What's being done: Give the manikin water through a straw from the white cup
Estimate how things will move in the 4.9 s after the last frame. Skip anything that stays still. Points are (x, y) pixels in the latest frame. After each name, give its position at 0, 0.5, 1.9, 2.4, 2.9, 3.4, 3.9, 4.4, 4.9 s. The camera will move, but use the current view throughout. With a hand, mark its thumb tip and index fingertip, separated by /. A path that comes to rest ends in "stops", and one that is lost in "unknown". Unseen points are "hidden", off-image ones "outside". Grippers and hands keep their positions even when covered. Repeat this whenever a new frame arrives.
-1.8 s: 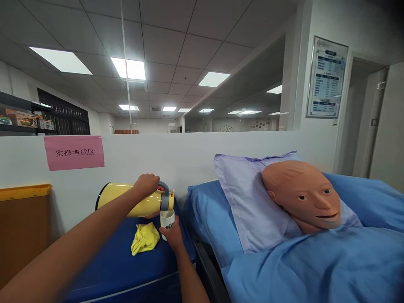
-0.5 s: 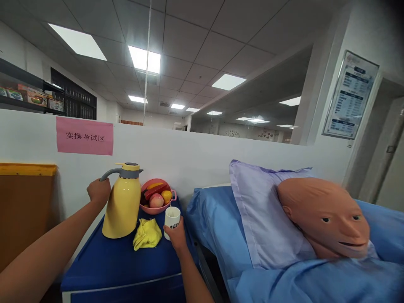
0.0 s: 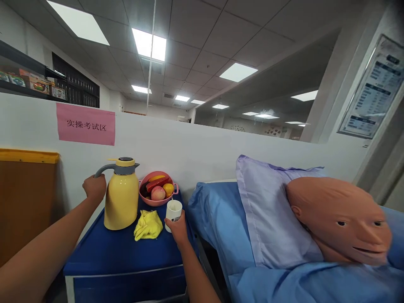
white cup with straw: (174, 215) (172, 216) (172, 216) (197, 221) outside outside outside outside outside
yellow cloth: (148, 225) (148, 225) (150, 219) (145, 227) (207, 271) (308, 284) (336, 294) (332, 300) outside
right hand: (165, 220)/(173, 211) (165, 220)/(173, 211) (164, 221)/(173, 212) (191, 222)/(196, 208) outside/(381, 277) outside outside/(392, 294) outside/(393, 297) outside/(397, 295)

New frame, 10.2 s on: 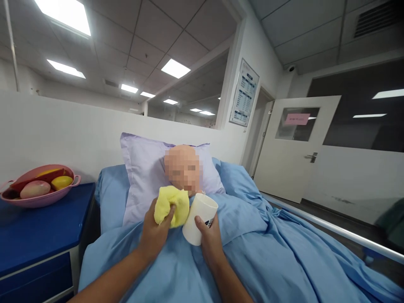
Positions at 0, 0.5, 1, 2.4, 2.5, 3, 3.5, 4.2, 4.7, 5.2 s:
white cup with straw: (199, 220) (207, 217) stops
yellow cloth: (172, 206) (200, 194) (194, 204) (196, 196) (195, 198) (206, 195) (192, 197) (196, 194) (198, 196) (190, 201)
left hand: (175, 209)/(170, 199) (197, 199)/(206, 194) (191, 204)/(199, 199) (198, 200)/(205, 195) (195, 203)/(202, 198) (202, 198)/(209, 195) (196, 205)/(201, 201) (203, 200)/(204, 198) (199, 201)/(207, 198) (192, 209)/(200, 204)
right hand: (196, 215)/(202, 204) (209, 207)/(212, 199) (207, 206)/(207, 201) (210, 207)/(208, 200) (210, 207)/(207, 200) (211, 206)/(209, 198) (212, 206)/(209, 200) (216, 206)/(211, 199) (211, 206)/(207, 198) (211, 206)/(207, 198)

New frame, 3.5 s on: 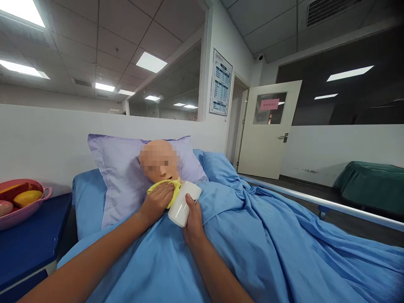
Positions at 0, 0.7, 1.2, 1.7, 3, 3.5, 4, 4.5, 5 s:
white cup with straw: (184, 204) (184, 203) (182, 206) (182, 204) (172, 213) (168, 219) (169, 218) (167, 216) (171, 214)
yellow cloth: (168, 189) (171, 186) (171, 187) (165, 193) (140, 204) (143, 216) stops
left hand: (172, 197)/(177, 192) (178, 190)/(180, 189) (173, 192)/(179, 188) (169, 201)/(175, 194) (140, 200)/(139, 195) (141, 212)/(145, 205) stops
right hand: (186, 195)/(184, 189) (189, 194)/(186, 188) (184, 195)/(183, 188) (185, 195)/(183, 188) (169, 208)/(173, 199) (164, 214)/(167, 203) (164, 212)/(169, 200) (165, 207)/(166, 201) (168, 205)/(168, 201)

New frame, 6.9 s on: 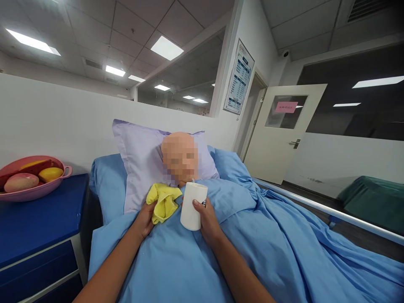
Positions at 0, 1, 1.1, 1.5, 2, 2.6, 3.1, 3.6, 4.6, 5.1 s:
white cup with straw: (194, 206) (202, 204) (204, 201) (203, 201) (201, 204) (201, 203) (204, 206) (160, 205) (42, 205) (40, 206)
yellow cloth: (163, 202) (189, 166) (204, 175) (189, 179) (199, 179) (196, 179) (167, 195) (7, 222) outside outside
left hand: (163, 199)/(164, 194) (186, 173)/(192, 163) (196, 177)/(205, 171) (192, 186)/(200, 183) (201, 179)/(206, 178) (198, 181)/(203, 178) (157, 197)/(169, 187) (3, 204)/(15, 202) outside outside
right hand: (192, 200)/(192, 192) (202, 196)/(205, 189) (205, 195)/(208, 188) (203, 194)/(206, 186) (203, 193)/(205, 186) (203, 193)/(205, 187) (200, 199)/(201, 194) (147, 198)/(164, 190) (21, 207)/(53, 190) (16, 211)/(53, 190)

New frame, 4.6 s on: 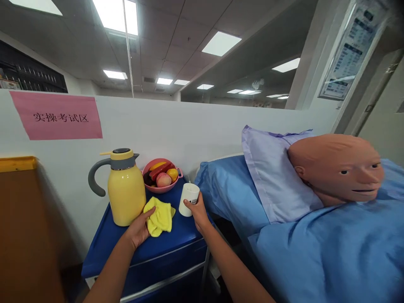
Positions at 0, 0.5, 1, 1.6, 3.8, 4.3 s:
right hand: (185, 200)/(192, 188) (183, 203)/(190, 188) (182, 204)/(191, 188) (201, 206)/(204, 188) (221, 194)/(225, 178) (221, 194)/(224, 177)

